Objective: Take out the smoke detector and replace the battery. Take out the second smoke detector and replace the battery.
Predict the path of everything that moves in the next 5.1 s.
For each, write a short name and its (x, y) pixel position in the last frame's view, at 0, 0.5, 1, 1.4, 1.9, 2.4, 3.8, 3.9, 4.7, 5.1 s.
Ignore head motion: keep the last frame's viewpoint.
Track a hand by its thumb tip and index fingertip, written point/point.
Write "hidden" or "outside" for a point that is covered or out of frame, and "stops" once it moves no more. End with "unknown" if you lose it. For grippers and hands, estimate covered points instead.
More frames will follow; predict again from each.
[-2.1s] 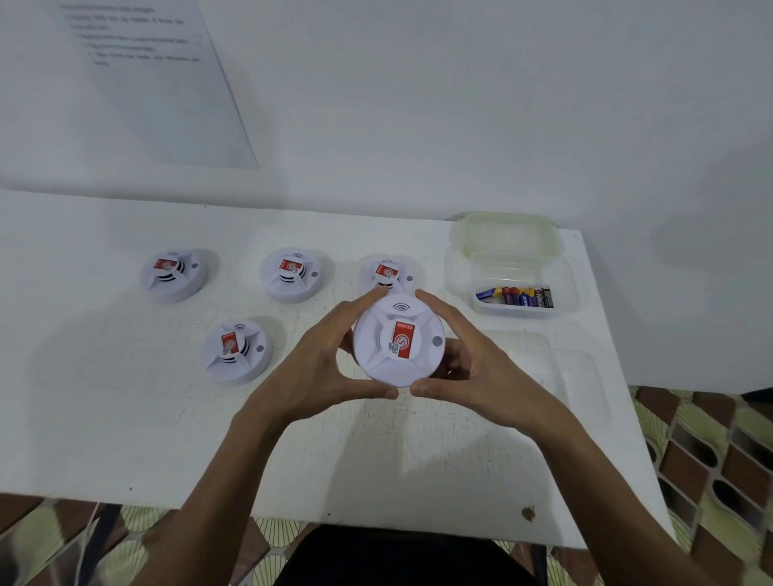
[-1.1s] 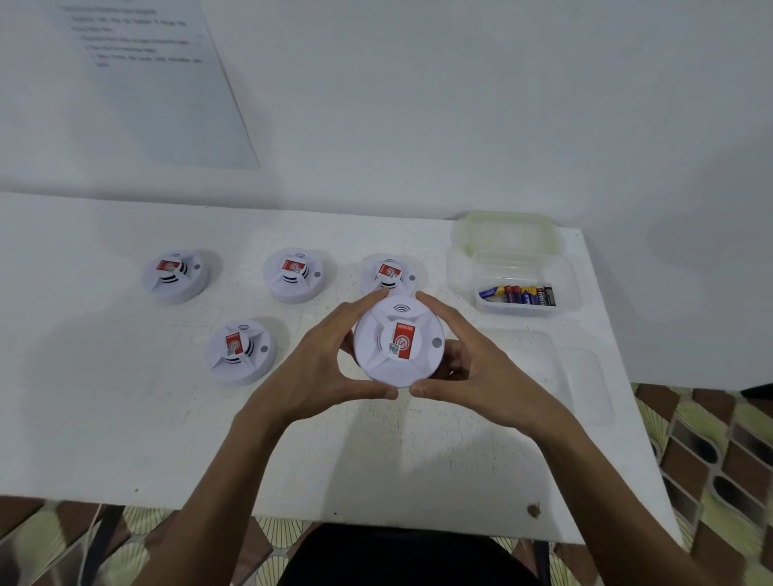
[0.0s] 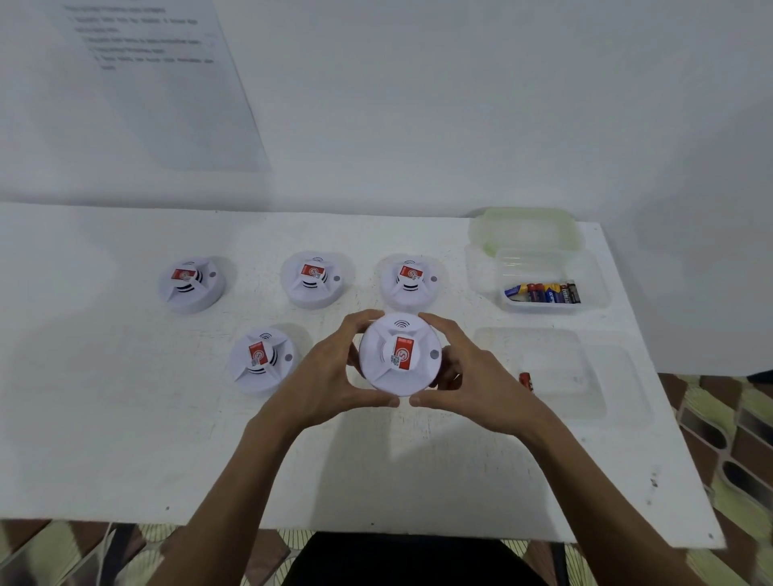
white round smoke detector: (400, 353) (395, 364) (388, 362) (401, 375) stops
white round smoke detector: (262, 360) (262, 360) (262, 360) (263, 360) (273, 354) (364, 333) (437, 318) (428, 318) (402, 332) (414, 335)
white detector mounting plate: hidden hidden hidden hidden hidden (378, 329) (474, 311) (495, 320) (446, 423) (450, 426)
red AA battery: hidden hidden hidden hidden hidden hidden hidden hidden (433, 357) (450, 362)
red AA battery: hidden hidden hidden hidden hidden hidden hidden hidden (413, 342) (428, 347)
left hand: (404, 394)/(389, 315) (399, 398)/(378, 336) (374, 395)/(358, 338) (276, 394)/(250, 323) (286, 397)/(266, 307) (394, 380)/(356, 288) (476, 340)/(423, 251) (464, 345)/(412, 261) (432, 365)/(388, 281) (443, 361)/(406, 280)
right hand: (408, 394)/(416, 316) (401, 397)/(407, 337) (387, 361)/(390, 317) (298, 355)/(299, 334) (300, 343)/(291, 332) (375, 342)/(389, 304) (467, 316)/(480, 324) (486, 317)/(497, 326) (454, 454)/(452, 432) (448, 355)/(459, 349)

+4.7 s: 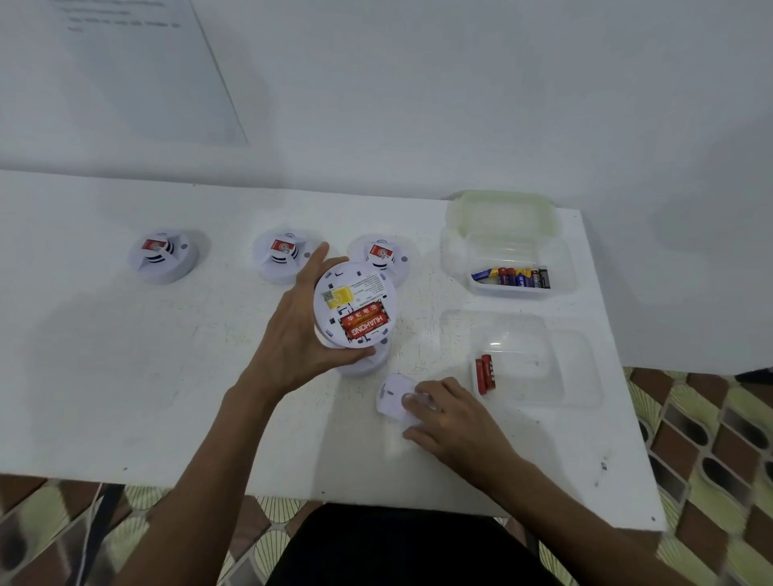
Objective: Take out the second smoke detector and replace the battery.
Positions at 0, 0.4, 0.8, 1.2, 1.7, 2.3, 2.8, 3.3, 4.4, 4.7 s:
white round smoke detector: (355, 306) (364, 308) (381, 311) (389, 306) (420, 305) (447, 311) (449, 319) (444, 312) (432, 307) (422, 309)
red AA battery: (367, 326) (378, 330) (392, 334) (405, 328) (522, 342) (513, 372) stops
red AA battery: (361, 315) (373, 319) (388, 321) (395, 316) (427, 314) (452, 321) (452, 335) (470, 314) (536, 369) (536, 369)
left hand: (377, 337)/(342, 254) (386, 334)/(355, 252) (402, 338)/(363, 258) (414, 336)/(370, 254) (445, 338)/(397, 246) (469, 345)/(428, 249) (469, 347)/(417, 265) (462, 356)/(430, 254) (452, 348)/(418, 263) (442, 349)/(409, 265)
right hand: (406, 429)/(408, 409) (392, 328)/(406, 323) (390, 326)/(411, 314) (405, 324)/(424, 323) (523, 338)/(527, 336) (512, 340)/(507, 341) (461, 335)/(447, 337) (464, 315)/(466, 312) (516, 279)/(509, 281) (490, 272)/(487, 265)

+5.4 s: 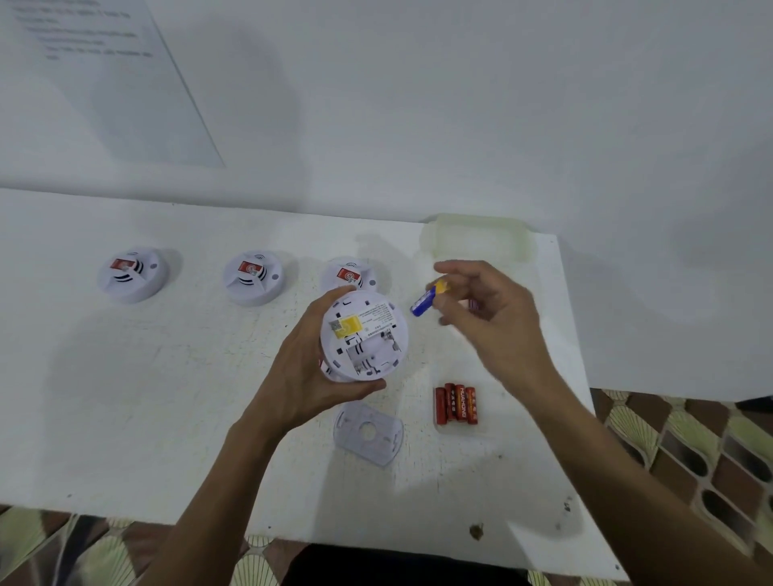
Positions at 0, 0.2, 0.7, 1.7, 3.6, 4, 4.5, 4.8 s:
white round smoke detector: (365, 335) (365, 335) (367, 337) (357, 336) (314, 344) (278, 362) (269, 374) (295, 371)
white detector mounting plate: (368, 433) (368, 433) (368, 433) (368, 433) (368, 433) (353, 424) (363, 382) (308, 367)
blue and yellow AA battery: (428, 298) (388, 334) (379, 340) (365, 345) (322, 353) (284, 372) (275, 384) hidden
blue and yellow AA battery: hidden hidden hidden (450, 308) (330, 363) (295, 381) (287, 393) hidden
left hand: (382, 375)/(358, 289) (382, 366)/(361, 286) (385, 388)/(356, 298) (370, 370)/(349, 288) (340, 384)/(301, 303) (302, 397)/(271, 318) (287, 400)/(270, 319) (316, 419)/(287, 324)
right hand: (440, 300)/(436, 275) (399, 336)/(393, 323) (386, 354)/(360, 346) (455, 308)/(457, 311) (372, 384)/(374, 354) (353, 434)/(363, 404) (338, 387)/(361, 388) (279, 395)/(305, 353)

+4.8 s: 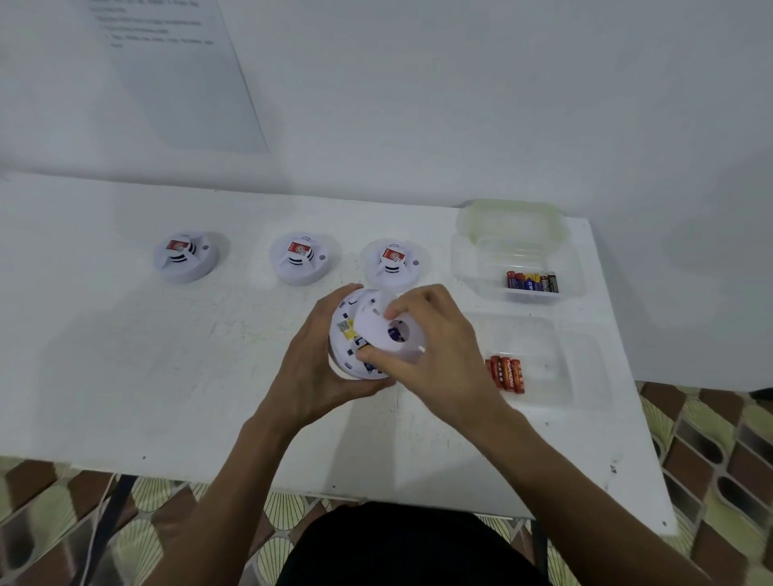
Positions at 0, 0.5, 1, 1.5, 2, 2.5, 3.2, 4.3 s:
white round smoke detector: (368, 335) (378, 329) (379, 320) (378, 318) (403, 319) (410, 319) (410, 329) (406, 328)
left hand: (389, 378)/(359, 291) (394, 350)/(365, 294) (399, 349)/(378, 279) (405, 343)/(381, 274) (423, 332)/(399, 259) (421, 352)/(395, 272) (415, 354)/(402, 279) (418, 370)/(403, 273)
right hand: (361, 352)/(383, 315) (368, 345)/(377, 313) (369, 328)/(378, 307) (372, 325)/(379, 301) (414, 320)/(414, 267) (450, 319)/(438, 271) (449, 330)/(435, 283) (420, 374)/(433, 282)

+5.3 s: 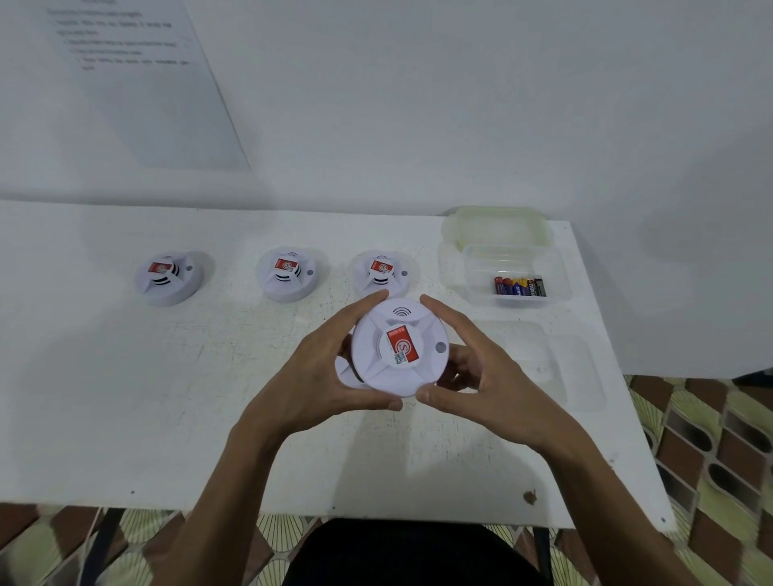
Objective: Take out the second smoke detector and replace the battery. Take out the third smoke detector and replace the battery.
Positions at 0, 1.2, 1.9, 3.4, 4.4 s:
white round smoke detector: (400, 347) (398, 347) (396, 346) (221, 345) (224, 344)
left hand: (403, 396)/(389, 294) (401, 396)/(386, 298) (400, 394)/(386, 297) (219, 372)/(203, 312) (378, 295)/(369, 251)
right hand: (414, 390)/(423, 297) (412, 389)/(423, 300) (409, 388)/(421, 300) (211, 372)/(234, 317) (394, 270)/(397, 254)

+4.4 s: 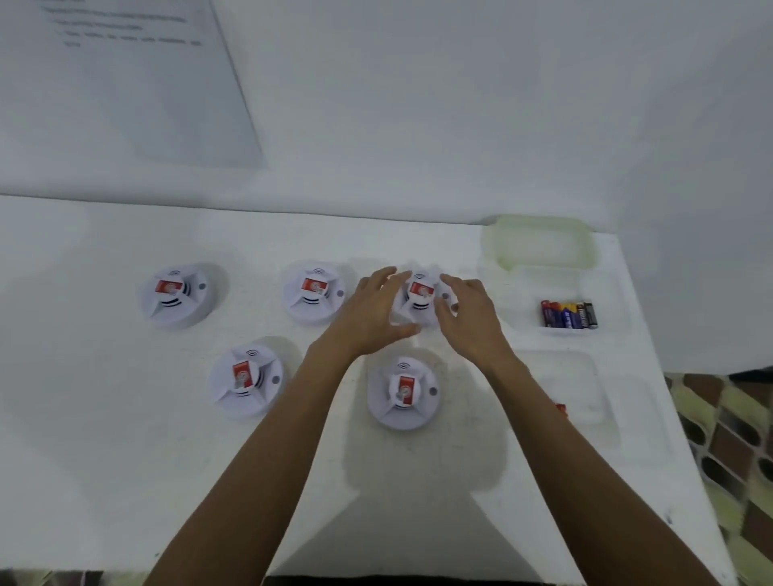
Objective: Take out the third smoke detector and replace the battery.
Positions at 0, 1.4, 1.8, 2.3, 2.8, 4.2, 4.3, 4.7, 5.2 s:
white round smoke detector: (422, 297) (499, 355) (504, 360) (492, 367) (441, 350) (459, 335) (460, 336) (466, 340) (488, 347)
white detector mounting plate: hidden (509, 355) (525, 365) (499, 365) (501, 307) hidden hidden hidden hidden
black and silver AA battery: hidden hidden hidden hidden (459, 374) (467, 357) (469, 358) (493, 371) (594, 384)
left hand: (422, 326)/(409, 273) (546, 401)/(485, 279) (523, 408)/(474, 282) (533, 412)/(491, 293) (472, 394)/(428, 289) (503, 375)/(429, 271) (506, 375)/(433, 271) (509, 382)/(446, 286) (530, 392)/(466, 279)
right hand: (440, 297)/(440, 276) (509, 374)/(527, 320) (505, 406)/(535, 323) (484, 384)/(519, 356) (500, 296)/(507, 306) (476, 351)/(485, 346) (478, 354)/(490, 349) (493, 364)/(521, 364) (599, 377)/(612, 375)

